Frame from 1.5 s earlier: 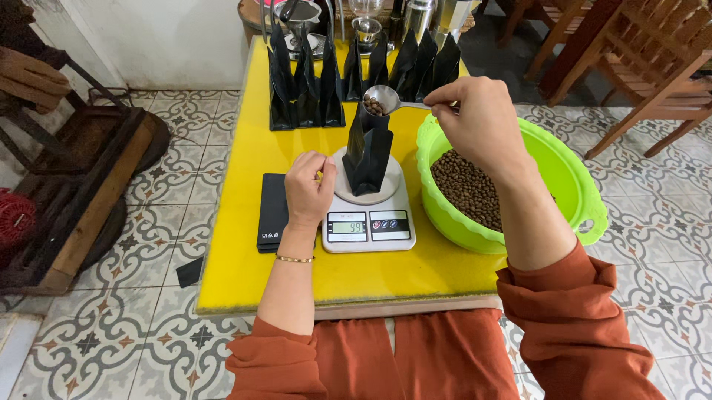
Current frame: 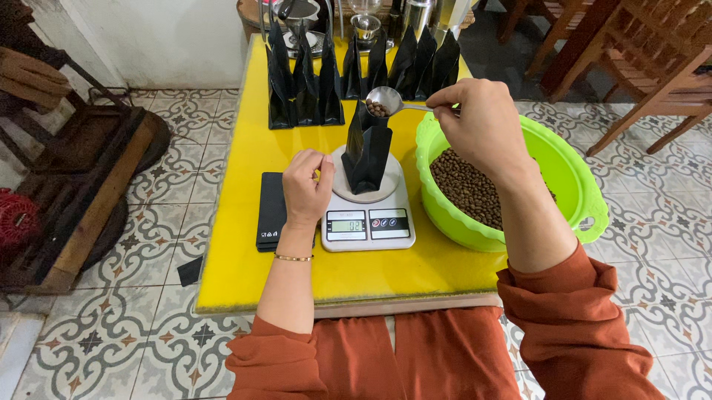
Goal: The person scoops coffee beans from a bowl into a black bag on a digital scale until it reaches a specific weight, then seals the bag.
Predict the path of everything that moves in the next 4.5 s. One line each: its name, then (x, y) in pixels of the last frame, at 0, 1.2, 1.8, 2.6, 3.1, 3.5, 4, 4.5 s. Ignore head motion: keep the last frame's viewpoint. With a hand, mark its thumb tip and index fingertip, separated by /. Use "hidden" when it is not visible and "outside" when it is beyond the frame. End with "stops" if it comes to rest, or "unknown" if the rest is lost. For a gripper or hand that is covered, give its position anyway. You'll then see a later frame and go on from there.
metal spoon: (394, 103) (452, 129) (472, 126) (382, 121) (388, 110) (392, 106) (392, 107) (398, 103)
left hand: (326, 153)/(330, 173) (328, 156)/(327, 171) (339, 159)/(335, 173) (353, 169)/(349, 173) (353, 169)/(348, 175) (346, 163)/(345, 170) (355, 171)/(348, 172) (353, 167)/(346, 173)
right hand: (441, 112)/(428, 104) (500, 142)/(486, 139) (516, 137)/(510, 132) (414, 118)/(406, 126) (438, 111)/(426, 108) (444, 110)/(431, 104) (442, 112)/(432, 108) (453, 112)/(440, 106)

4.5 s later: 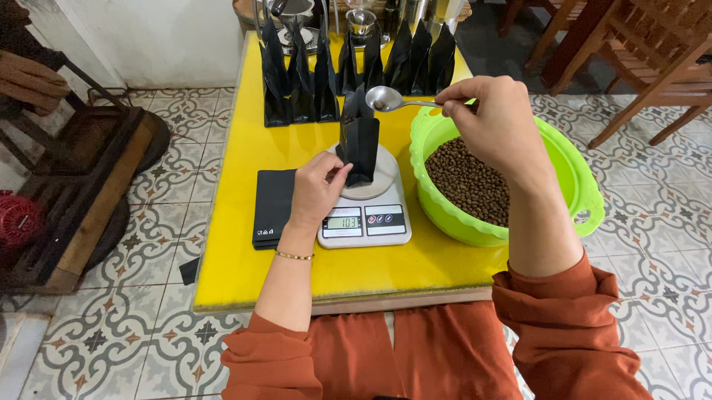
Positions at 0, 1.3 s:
metal spoon: (394, 100) (463, 157)
right hand: (449, 109)/(436, 102) (516, 169)/(502, 166)

